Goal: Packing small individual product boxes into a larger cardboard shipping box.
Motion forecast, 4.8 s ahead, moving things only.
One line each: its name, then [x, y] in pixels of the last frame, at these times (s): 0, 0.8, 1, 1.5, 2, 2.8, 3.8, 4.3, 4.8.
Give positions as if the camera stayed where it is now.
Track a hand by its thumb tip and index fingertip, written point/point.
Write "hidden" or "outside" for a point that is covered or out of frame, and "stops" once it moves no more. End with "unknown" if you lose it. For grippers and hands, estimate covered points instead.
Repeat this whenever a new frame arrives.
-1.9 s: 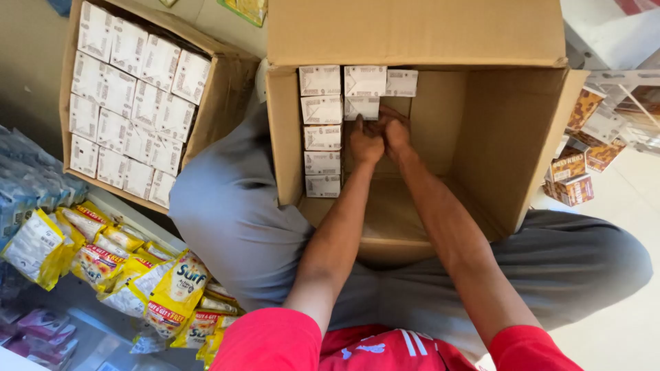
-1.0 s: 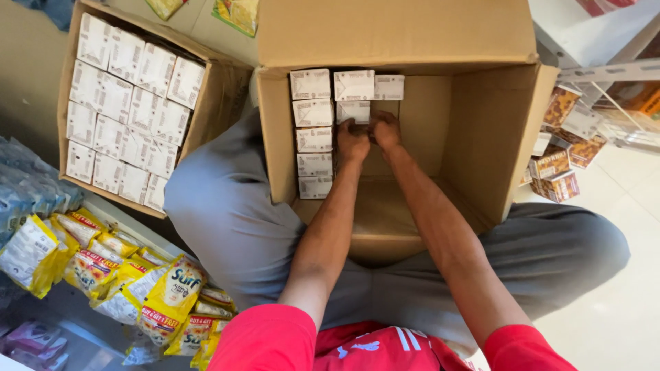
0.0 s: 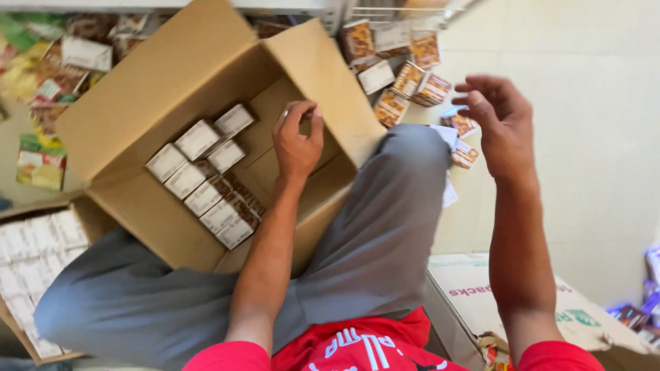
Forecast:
small brown and white Commando boxes: hidden [442, 174] [422, 154] [434, 155] [463, 133] [311, 161] [250, 123] [254, 127] [247, 121]
left hand: [316, 110]/[313, 103] [423, 116]/[413, 104] [416, 124]/[408, 114] [421, 145]/[427, 131] [446, 141]/[445, 95] [313, 133]/[322, 74] [239, 130]/[244, 132] [253, 139]/[249, 136] [256, 140]/[247, 136]
right hand: [471, 96]/[468, 81] [426, 172]/[441, 175] [416, 157]/[424, 159] [425, 167]/[431, 160] [461, 151]/[476, 135] [345, 172]/[370, 81] [263, 117]/[272, 112] [266, 127]/[266, 118] [268, 128]/[266, 118]

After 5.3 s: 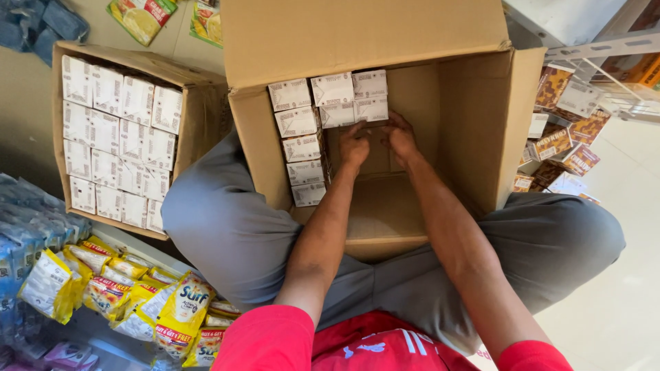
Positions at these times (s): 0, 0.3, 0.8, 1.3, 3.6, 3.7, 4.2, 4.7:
small brown and white Commando boxes: [535, 110] [535, 110] [535, 110] [535, 110] [535, 110] [527, 108] [510, 108] [505, 132]
left hand: [368, 134]/[366, 124] [371, 131]/[368, 120] [375, 130]/[372, 123] [383, 121]/[385, 117] [515, 160]/[525, 122] [520, 151]/[534, 108] [510, 136]/[532, 89] [512, 139]/[529, 121]
right hand: [384, 128]/[382, 111] [386, 126]/[388, 111] [385, 120]/[393, 111] [389, 114]/[397, 104] unknown

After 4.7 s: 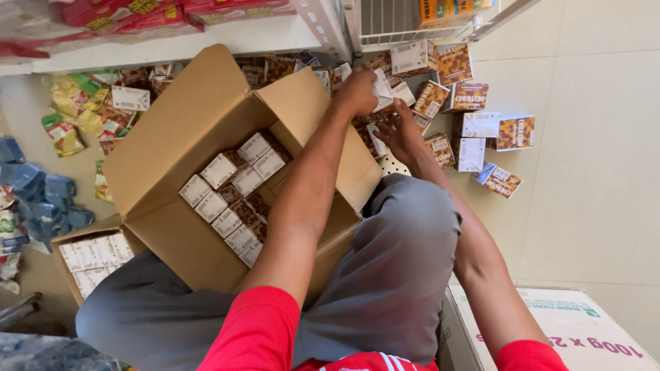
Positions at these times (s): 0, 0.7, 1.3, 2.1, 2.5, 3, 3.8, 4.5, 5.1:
small brown and white Commando boxes: [381, 91] [435, 108] [168, 203] [246, 173] [250, 173] [249, 175] [247, 177] [242, 187] [242, 187]
left hand: [369, 96]/[373, 73] [414, 119]/[401, 78] [150, 218]/[147, 182] [240, 177]/[240, 179] [247, 183]/[241, 180] [253, 187]/[235, 183] [257, 189]/[242, 179] [212, 173]/[210, 167] [324, 127]/[318, 109]
right hand: [399, 102]/[394, 100] [441, 134]/[461, 113] [178, 201]/[187, 149] [244, 164]/[255, 170] [257, 165]/[261, 162] [272, 169]/[277, 160] [265, 168]/[270, 159] [216, 170]/[218, 145] [404, 121]/[410, 110]

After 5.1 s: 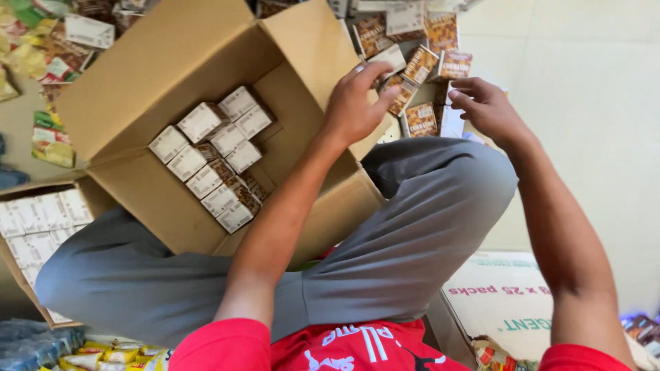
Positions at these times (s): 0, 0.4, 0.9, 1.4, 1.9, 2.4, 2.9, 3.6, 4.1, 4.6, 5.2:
small brown and white Commando boxes: [420, 121] [420, 121] [429, 123] [432, 134] [485, 93] [402, 114] [239, 104] [274, 121] [278, 127] [272, 125] [268, 125]
left hand: [392, 88]/[387, 69] [432, 102]/[424, 87] [426, 130]/[420, 105] [439, 127]/[425, 112] [479, 97]/[464, 61] [371, 136]/[361, 69] [227, 123]/[217, 101] [265, 130]/[263, 133] [268, 135]/[261, 131] [263, 138]/[259, 134] [260, 136]/[254, 135]
right hand: [452, 95]/[451, 87] [446, 134]/[445, 135] [431, 145]/[428, 146] [449, 137]/[435, 139] [496, 118]/[496, 104] [428, 131]/[452, 82] [244, 96]/[253, 69] [272, 113]/[278, 112] [282, 123]/[285, 119] [286, 123]/[282, 115] [282, 125]/[278, 118]

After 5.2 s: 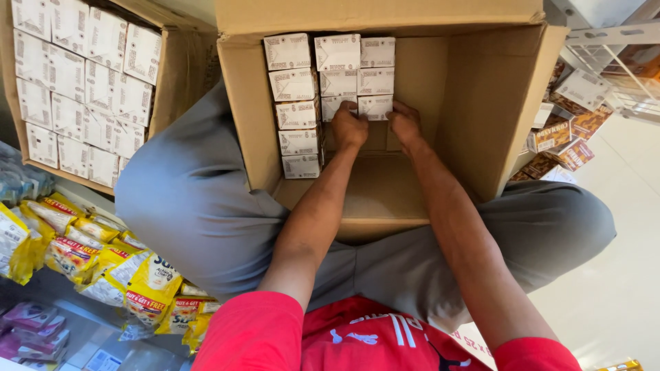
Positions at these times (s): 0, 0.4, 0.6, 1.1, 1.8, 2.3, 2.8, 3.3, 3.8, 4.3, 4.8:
large open cardboard box: [384, 113] [384, 113] [384, 113] [384, 113] [398, 114] [392, 114] [394, 116] [404, 100] stops
small brown and white Commando boxes: [375, 107] [375, 108] [376, 106] [389, 103] stops
small brown and white Commando boxes: [540, 171] [540, 171] [540, 171] [540, 171] [540, 171] [540, 171] [540, 171] [540, 171] [540, 171] [564, 175] [522, 154]
left hand: [363, 115]/[356, 107] [369, 112]/[358, 106] [379, 115]/[373, 115] [398, 111]/[387, 110] [325, 97]/[253, 30] [324, 99]/[249, 38] [325, 83]/[243, 40] [456, 119]/[462, 55] [591, 183]/[618, 155] [568, 176]/[578, 150] [533, 165]/[550, 144]
right hand: [388, 116]/[385, 104] [388, 112]/[389, 102] [389, 109]/[388, 101] [410, 94]/[417, 85] [493, 168]/[540, 146] [474, 191]/[538, 162] [470, 208]/[538, 193] [602, 334]/[644, 339] [558, 244]/[573, 233] [564, 196]/[567, 192] [543, 168]/[536, 160]

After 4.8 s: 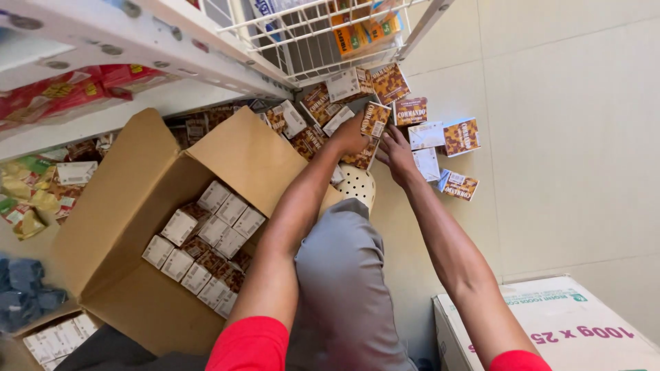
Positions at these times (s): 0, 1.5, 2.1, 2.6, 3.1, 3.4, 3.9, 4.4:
small brown and white Commando boxes: [366, 139] [265, 252] [148, 259] [215, 218] [267, 220] [263, 219] [259, 219] [258, 217]
left hand: [372, 143]/[371, 116] outside [44, 340]/[43, 304] [166, 250]/[157, 241] [233, 246]/[229, 241] [226, 250]/[214, 243] [237, 242]/[212, 240] [244, 241]/[235, 235]
right hand: [385, 134]/[388, 127] outside/[199, 262] [87, 316]/[85, 268] [171, 246]/[186, 225] [247, 228]/[252, 227] [252, 228]/[255, 224] [250, 233]/[247, 227] [254, 226]/[248, 222]

